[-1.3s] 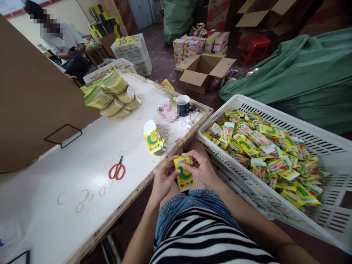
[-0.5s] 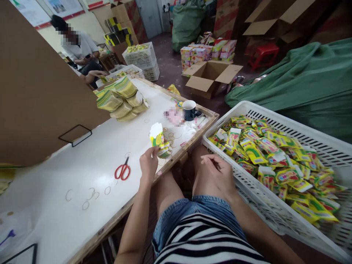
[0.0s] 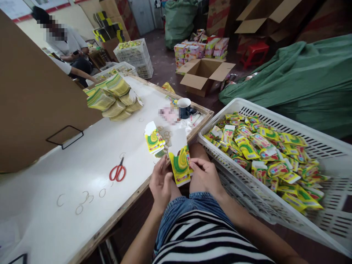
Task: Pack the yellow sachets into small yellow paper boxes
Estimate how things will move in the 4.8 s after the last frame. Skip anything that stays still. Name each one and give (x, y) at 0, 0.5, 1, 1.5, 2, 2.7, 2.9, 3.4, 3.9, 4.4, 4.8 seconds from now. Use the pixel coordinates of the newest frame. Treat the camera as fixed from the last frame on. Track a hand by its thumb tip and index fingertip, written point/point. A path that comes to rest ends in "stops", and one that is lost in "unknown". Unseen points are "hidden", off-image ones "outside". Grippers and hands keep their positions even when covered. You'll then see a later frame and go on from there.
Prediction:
small yellow paper box: (180, 164) (179, 169) (182, 168) (187, 181) (186, 175) (256, 143) stops
small yellow paper box: (152, 138) (152, 138) (152, 138) (152, 138) (152, 138) (151, 138) (152, 137) (187, 160) (180, 169) (187, 176) (189, 180)
left hand: (173, 173)/(170, 160) (177, 171)/(181, 165) (181, 173)/(172, 155) (185, 180)/(180, 161) (184, 175)/(181, 161) (155, 148)/(147, 140) (149, 147)/(144, 143) (179, 175)/(181, 171) (179, 169)/(182, 165) (185, 178)/(179, 163) (187, 180)/(183, 163)
right hand: (189, 162)/(186, 162) (183, 170)/(184, 167) (186, 168)/(185, 153) (190, 164)/(186, 156) (188, 169)/(185, 161) (219, 150)/(220, 145) (205, 156)/(204, 153) (182, 164)/(184, 150) (186, 166)/(187, 157) (189, 167)/(186, 164) (193, 164)/(187, 160)

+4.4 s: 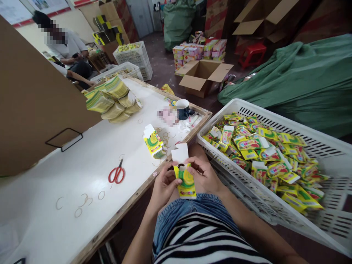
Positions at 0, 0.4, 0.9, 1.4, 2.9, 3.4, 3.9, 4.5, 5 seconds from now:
small yellow paper box: (185, 177) (187, 181) (184, 179) (241, 138) (241, 145) stops
small yellow paper box: (151, 140) (151, 140) (151, 140) (151, 140) (179, 167) (180, 168) (179, 166) (187, 182) (185, 174)
left hand: (183, 180)/(177, 165) (185, 182)/(181, 164) (183, 178)/(180, 163) (166, 157)/(158, 144) (176, 174)/(182, 163) (177, 172)/(182, 160) (179, 167)/(177, 161) (184, 183)/(180, 167) (183, 176)/(181, 162)
right hand: (187, 168)/(184, 165) (190, 165)/(185, 161) (186, 171)/(184, 163) (230, 151)/(244, 150) (184, 166)/(184, 161) (184, 169)/(182, 162) (184, 167)/(184, 168) (189, 168)/(188, 171) (189, 168)/(184, 158)

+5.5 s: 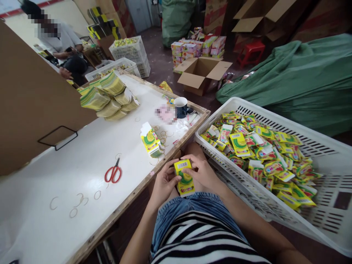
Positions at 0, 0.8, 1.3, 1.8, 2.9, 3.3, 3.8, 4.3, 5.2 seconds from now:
small yellow paper box: (184, 176) (238, 143) (238, 143) (238, 143) (238, 143) (238, 143) (238, 143) (238, 143) hidden
small yellow paper box: (149, 139) (148, 136) (149, 139) (157, 148) (175, 168) (181, 177) (186, 180) (186, 176) (244, 133)
left hand: (183, 177)/(179, 160) (154, 151)/(153, 144) (157, 157)/(155, 145) (154, 157)/(148, 147) (175, 175)/(163, 155) (179, 183)/(174, 168) (182, 181)/(178, 163) (184, 177)/(181, 161) (157, 149)/(151, 139)
right hand: (183, 168)/(181, 159) (203, 153)/(200, 153) (166, 148)/(165, 145) (169, 153)/(170, 149) (180, 173)/(179, 153) (184, 175)/(178, 163) (189, 165)/(182, 161) (186, 169)/(184, 161) (208, 155)/(205, 155)

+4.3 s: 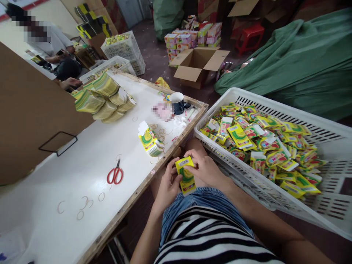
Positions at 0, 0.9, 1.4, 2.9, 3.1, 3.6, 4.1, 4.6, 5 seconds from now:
small yellow paper box: (185, 175) (242, 127) stops
small yellow paper box: (146, 136) (146, 137) (145, 136) (167, 157) (166, 162) (171, 164) (178, 175) (181, 174) (183, 173)
left hand: (183, 175)/(179, 159) (156, 148)/(149, 138) (145, 149)/(149, 145) (145, 151)/(143, 146) (160, 165)/(166, 156) (171, 164)/(172, 158) (178, 177)/(172, 162) (180, 175)/(175, 160) (181, 173)/(179, 158)
right hand: (186, 166)/(183, 158) (205, 151)/(203, 152) (176, 154)/(174, 157) (175, 156)/(175, 153) (174, 161)/(176, 158) (176, 168)/(179, 168) (182, 167)/(178, 161) (187, 160)/(183, 152) (185, 166)/(181, 157)

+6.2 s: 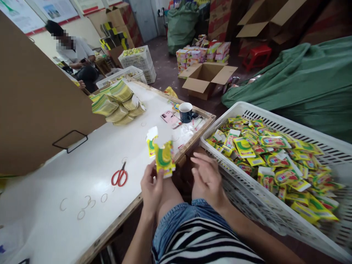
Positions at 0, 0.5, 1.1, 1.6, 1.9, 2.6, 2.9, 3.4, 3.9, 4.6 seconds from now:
small yellow paper box: (164, 157) (182, 175) (181, 175) (186, 187) (187, 187) (184, 181) (194, 176) hidden hidden hidden
small yellow paper box: hidden (154, 144) (154, 144) (154, 144) (154, 144) (154, 144) (154, 144) (152, 144) (191, 167) (183, 171)
left hand: (161, 168)/(157, 159) (177, 183)/(186, 176) (179, 177)/(178, 169) (183, 188)/(179, 175) (183, 186)/(179, 168) (182, 180)/(180, 166) (182, 175)/(180, 164) (149, 155)/(148, 159) (184, 182)/(184, 183) (184, 174)/(176, 164)
right hand: (195, 169)/(192, 159) (181, 178)/(182, 168) (187, 171)/(187, 170) (189, 175)/(185, 176) (192, 170)/(187, 164) (186, 173)/(184, 167) (200, 166)/(197, 162) (208, 163)/(205, 163) (186, 170)/(186, 161) (189, 168)/(188, 166)

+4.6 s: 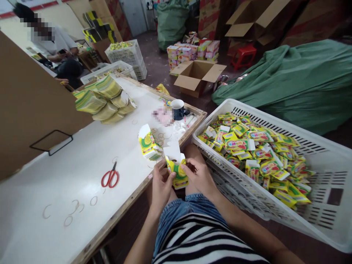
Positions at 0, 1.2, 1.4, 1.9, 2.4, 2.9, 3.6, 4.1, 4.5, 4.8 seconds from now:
small yellow paper box: (176, 168) (183, 176) (181, 177) (238, 145) (239, 150) stops
small yellow paper box: (147, 141) (147, 141) (147, 141) (147, 141) (146, 143) (181, 161) (180, 167) (185, 183) (182, 175) (182, 177)
left hand: (176, 172)/(169, 162) (180, 177)/(178, 163) (179, 175)/(176, 162) (150, 151)/(138, 145) (146, 153)/(144, 152) (173, 177)/(175, 174) (179, 173)/(171, 161) (182, 182)/(177, 168) (179, 175)/(176, 162) (180, 178)/(177, 162)
right hand: (182, 166)/(181, 163) (184, 171)/(180, 162) (183, 170)/(180, 160) (225, 148)/(230, 140) (194, 156)/(190, 154) (174, 167)/(176, 155) (186, 163)/(186, 158) (187, 165)/(185, 170) (188, 166)/(181, 163) (184, 170)/(182, 160)

